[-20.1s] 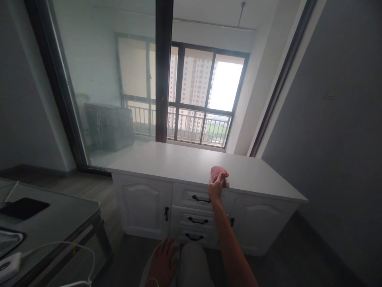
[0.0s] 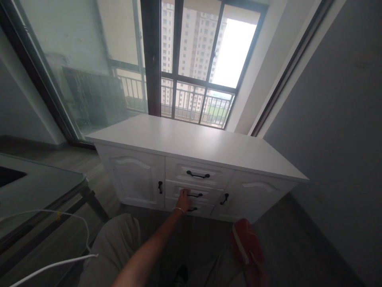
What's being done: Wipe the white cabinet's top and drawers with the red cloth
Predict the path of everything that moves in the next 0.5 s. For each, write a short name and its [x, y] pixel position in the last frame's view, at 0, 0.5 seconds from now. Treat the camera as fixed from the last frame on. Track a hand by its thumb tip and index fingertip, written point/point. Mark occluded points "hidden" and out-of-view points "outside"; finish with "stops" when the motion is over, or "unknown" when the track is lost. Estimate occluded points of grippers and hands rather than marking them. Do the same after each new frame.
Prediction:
left hand: [189, 204]/[191, 193] [123, 220]/[125, 215]

